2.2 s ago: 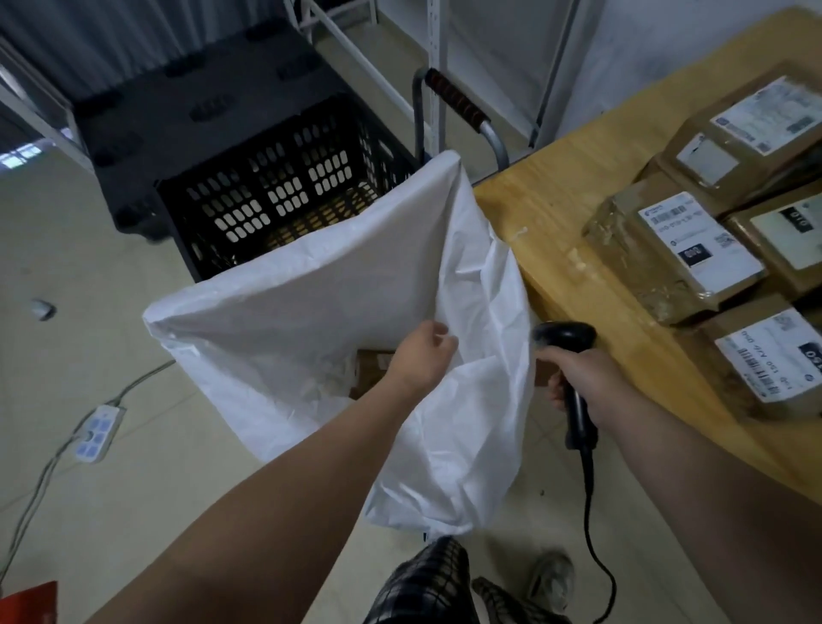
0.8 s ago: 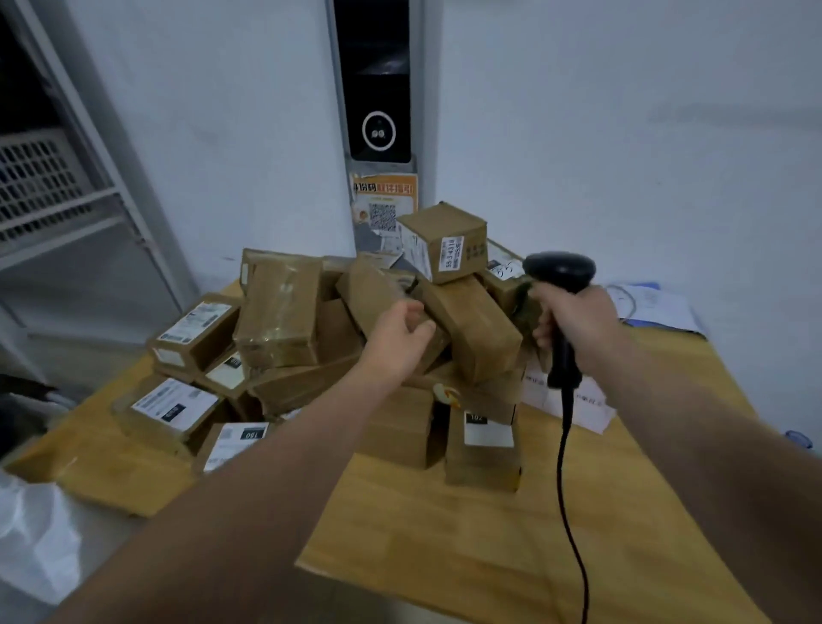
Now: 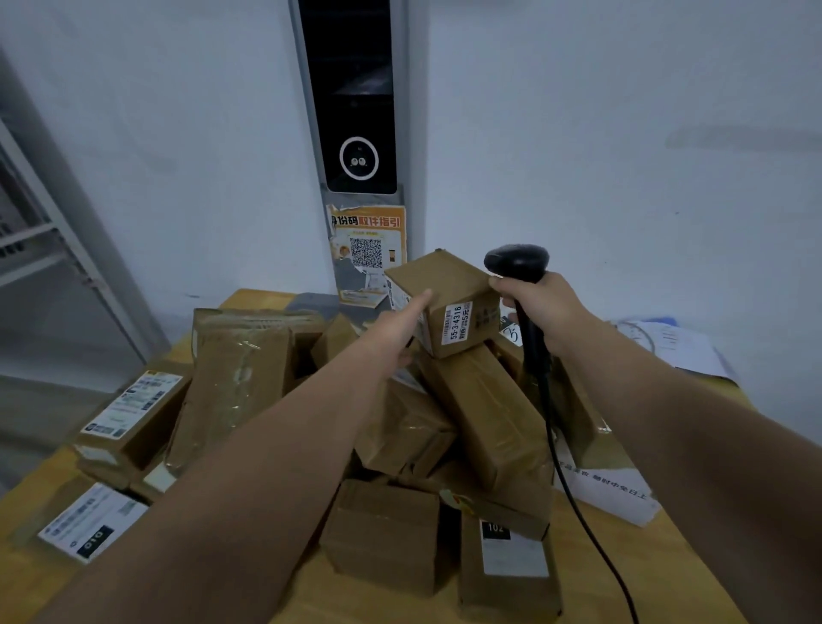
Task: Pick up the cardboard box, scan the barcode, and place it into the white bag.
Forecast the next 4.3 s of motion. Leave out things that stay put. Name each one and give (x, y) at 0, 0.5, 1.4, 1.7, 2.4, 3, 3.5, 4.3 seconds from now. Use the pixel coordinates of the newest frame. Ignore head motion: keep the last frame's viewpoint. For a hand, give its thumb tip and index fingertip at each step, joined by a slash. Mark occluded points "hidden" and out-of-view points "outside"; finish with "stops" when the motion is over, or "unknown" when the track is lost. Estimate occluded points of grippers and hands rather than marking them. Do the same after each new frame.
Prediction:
black handheld barcode scanner: (524, 291) (528, 310) (751, 479) (761, 530) (721, 530) (737, 535) (715, 524) (786, 498)
cube-like cardboard box with two labels: (443, 301) (458, 307) (606, 462) (711, 598) (671, 538) (656, 523) (647, 516) (666, 559)
left hand: (433, 289)/(406, 315) (439, 304)/(434, 309) (507, 448)/(532, 445) (614, 500)/(594, 507) (654, 547)/(575, 463) (629, 537)/(542, 476) (696, 547)/(519, 446) (613, 566)/(560, 462)
right hand: (489, 279)/(501, 278) (492, 303)/(500, 298) (720, 449)/(681, 433) (716, 561)/(691, 491) (685, 513)/(652, 466) (699, 520)/(666, 488) (666, 532)/(657, 475) (748, 481)/(694, 449)

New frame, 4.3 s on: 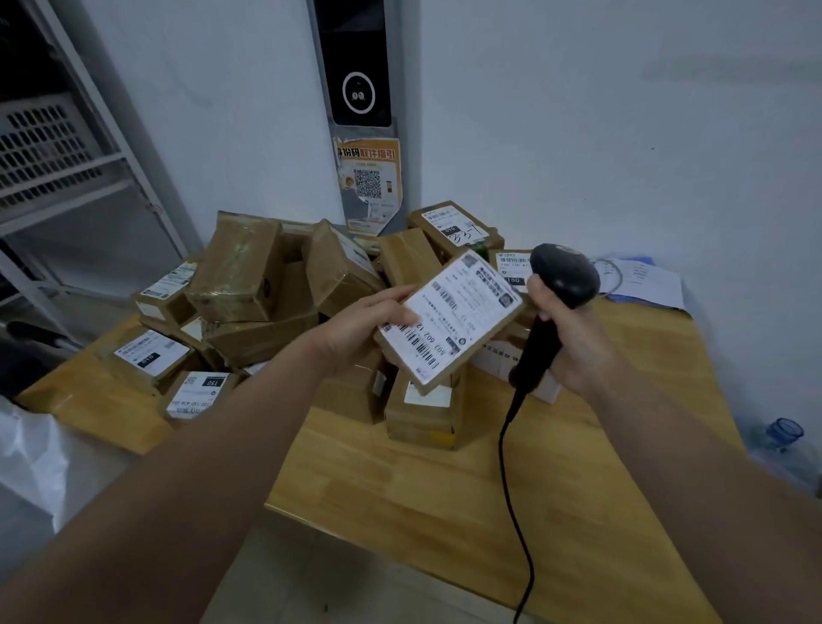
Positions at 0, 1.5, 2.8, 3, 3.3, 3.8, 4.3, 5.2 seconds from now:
black handheld barcode scanner: (554, 304) (514, 303) (523, 308) (527, 312) (522, 340) (562, 317) (571, 332) (58, 427)
cube-like cardboard box with two labels: (450, 319) (426, 285) (433, 280) (434, 281) (439, 283) (436, 271) (438, 275) outside
left hand: (421, 325)/(431, 293) (427, 320)/(381, 256) (438, 314)/(389, 251) (441, 315)/(392, 252) (446, 320)/(398, 256) (457, 321)/(392, 237) (459, 323)/(395, 242) outside
right hand: (521, 285)/(511, 279) (472, 312)/(483, 318) (491, 300)/(499, 333) (495, 303)/(503, 338) (491, 331)/(503, 376) (523, 316)/(535, 355) (533, 328)/(547, 369) (28, 440)/(42, 447)

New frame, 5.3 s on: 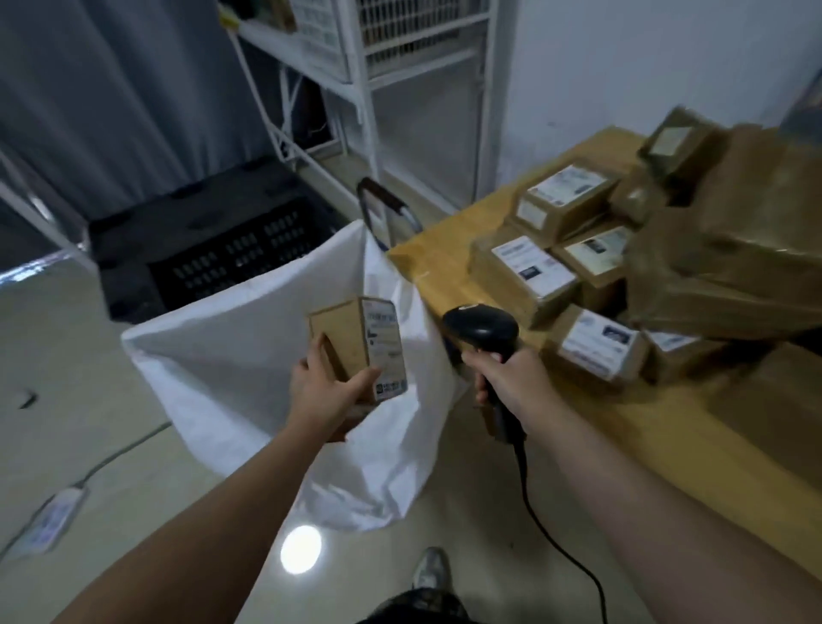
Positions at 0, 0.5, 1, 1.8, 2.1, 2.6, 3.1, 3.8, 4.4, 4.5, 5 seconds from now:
black handheld barcode scanner: (489, 354) (460, 359) (671, 396) (707, 341) (755, 339) (752, 342) (717, 320) (677, 319) (693, 320) (704, 316) (683, 355)
small cardboard box labelled 150: (597, 347) (597, 347) (593, 346) (606, 313) (629, 325) (610, 321) (576, 295) (567, 274) (563, 268) (563, 267) (574, 277)
left hand: (380, 364)/(323, 331) (387, 359)/(354, 324) (584, 362)/(584, 303) (642, 299)/(577, 292) (642, 288)/(586, 301) (603, 314)/(582, 287) (566, 297)/(543, 272) (570, 284)/(531, 249) (563, 288)/(524, 240) (562, 291)/(526, 236) (575, 292)/(540, 255)
right hand: (467, 354)/(476, 362) (442, 362)/(448, 380) (639, 394)/(641, 416) (640, 346)/(675, 319) (680, 339)/(713, 314) (709, 325)/(709, 320) (677, 309)/(674, 334) (643, 309)/(642, 336) (657, 310)/(662, 344) (667, 306)/(671, 341) (649, 363)/(653, 376)

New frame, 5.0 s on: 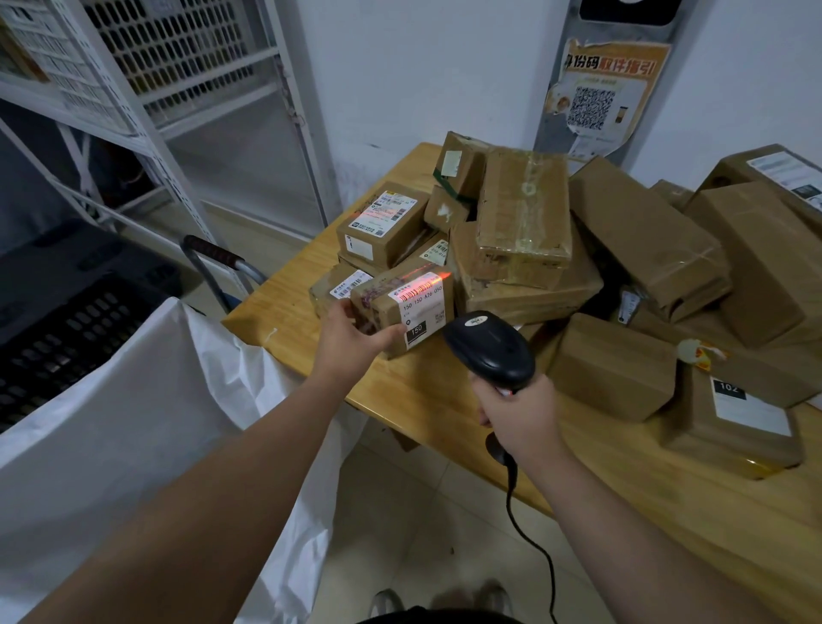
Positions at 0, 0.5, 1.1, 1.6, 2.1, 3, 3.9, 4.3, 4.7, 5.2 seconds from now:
black handheld barcode scanner: (493, 367) (507, 358) (520, 360) (523, 360) (550, 351) (420, 344) (398, 318) (388, 312) (389, 325) (353, 315)
small cardboard box labelled 150: (403, 306) (400, 301) (401, 302) (399, 303) (403, 303) (295, 345) hidden hidden hidden hidden
taped cardboard box labelled 010: (338, 287) (338, 287) (338, 287) (338, 287) (338, 287) (338, 287) (338, 287) (333, 291) (312, 287) (300, 287)
left hand: (401, 326)/(363, 298) (399, 329)/(359, 293) (400, 337)/(351, 292) (399, 337)/(346, 292) (401, 341)/(353, 292) (281, 368)/(245, 362) (332, 284)/(302, 275) (329, 286)/(319, 282) (307, 271)/(282, 254) (291, 269)/(280, 248)
right hand: (472, 381)/(475, 395) (479, 366)/(486, 382) (491, 369)/(502, 390) (497, 369)/(510, 399) (519, 362)/(536, 389) (393, 349)/(415, 380) (376, 321)/(383, 325) (367, 313)/(373, 312) (363, 330)/(367, 325) (331, 322)/(343, 333)

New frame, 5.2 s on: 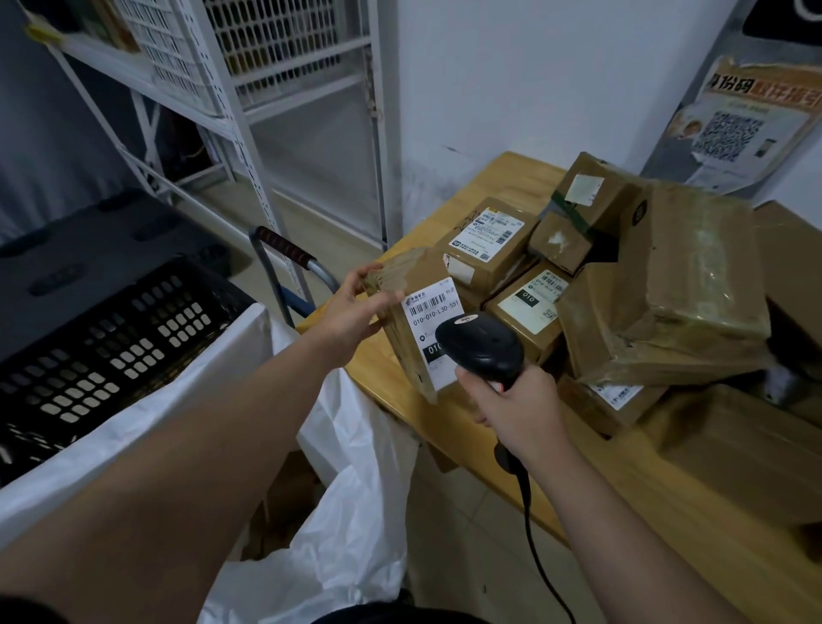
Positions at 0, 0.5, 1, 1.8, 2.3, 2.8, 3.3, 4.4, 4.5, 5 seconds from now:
black handheld barcode scanner: (485, 367) (485, 368) (489, 367) (492, 377) (444, 471) (387, 459) (511, 359) (549, 301) (544, 308) (574, 355)
taped cardboard box labelled 010: (420, 322) (417, 321) (419, 321) (420, 326) (342, 431) (247, 558) hidden hidden hidden hidden
cardboard box with yellow-logo label: (485, 244) (485, 244) (485, 244) (485, 244) (485, 244) (485, 244) (485, 244) (461, 243) (476, 258) (494, 320)
left hand: (403, 295)/(388, 267) (405, 300)/(389, 266) (404, 299)/(388, 264) (406, 305)/(380, 274) (340, 432)/(267, 384) (291, 470)/(227, 415) (413, 346)/(391, 306) (470, 284)/(409, 253) (486, 313)/(424, 268) (459, 325)/(470, 320)
right hand: (458, 371)/(469, 384) (460, 372)/(473, 397) (463, 371)/(478, 394) (465, 379)/(480, 404) (408, 477)/(423, 496) (358, 464)/(377, 479) (483, 356)/(486, 366) (517, 287)/(526, 286) (505, 292)/(520, 282) (521, 352)/(536, 323)

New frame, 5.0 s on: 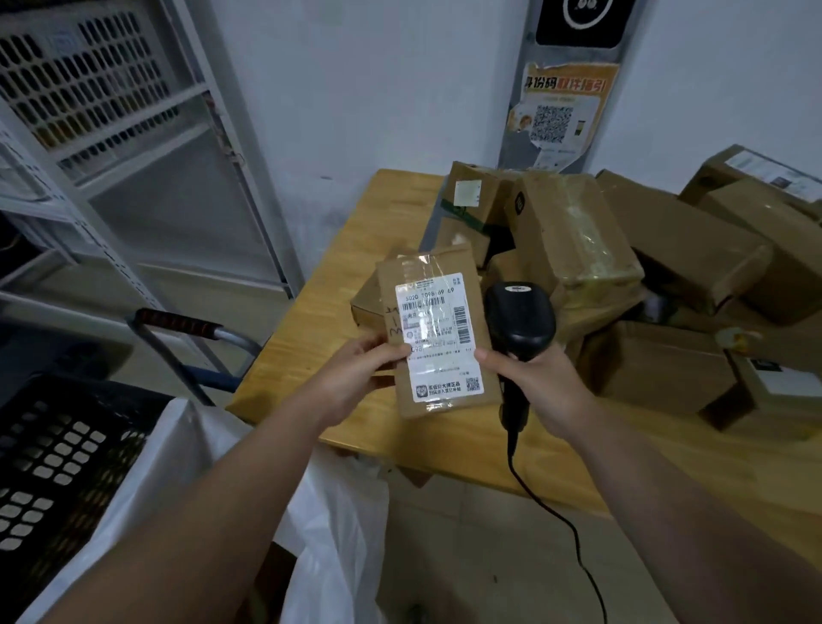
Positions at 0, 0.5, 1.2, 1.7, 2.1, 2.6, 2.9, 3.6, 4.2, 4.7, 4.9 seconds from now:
black handheld barcode scanner: (518, 341) (483, 360) (488, 369) (489, 366) (497, 375) (517, 506) (441, 564) (471, 433) (487, 330) (462, 323) (456, 323)
cardboard box with yellow-logo label: (437, 332) (423, 328) (415, 337) (414, 337) (416, 340) (399, 453) (276, 579) hidden hidden hidden hidden
cardboard box with pen-marked label: (370, 302) (370, 302) (370, 302) (370, 302) (370, 302) (370, 302) (370, 302) (370, 302) (432, 253) (388, 249) (376, 250)
left hand: (407, 348)/(415, 339) (415, 349)/(400, 332) (409, 357)/(394, 343) (408, 356)/(390, 342) (411, 358)/(389, 345) (405, 481)/(367, 465) (285, 604)/(230, 584) (365, 419)/(333, 386) (414, 315)/(383, 299) (392, 330)/(356, 287) (390, 332)/(346, 293)
right hand: (474, 354)/(476, 323) (456, 361)/(466, 372) (470, 377)/(476, 399) (470, 374)/(475, 392) (477, 381)/(482, 398) (483, 510)/(502, 540) (412, 577)/(426, 601) (444, 440)/(452, 455) (467, 337)/(473, 349) (443, 326)/(449, 344) (436, 325)/(443, 329)

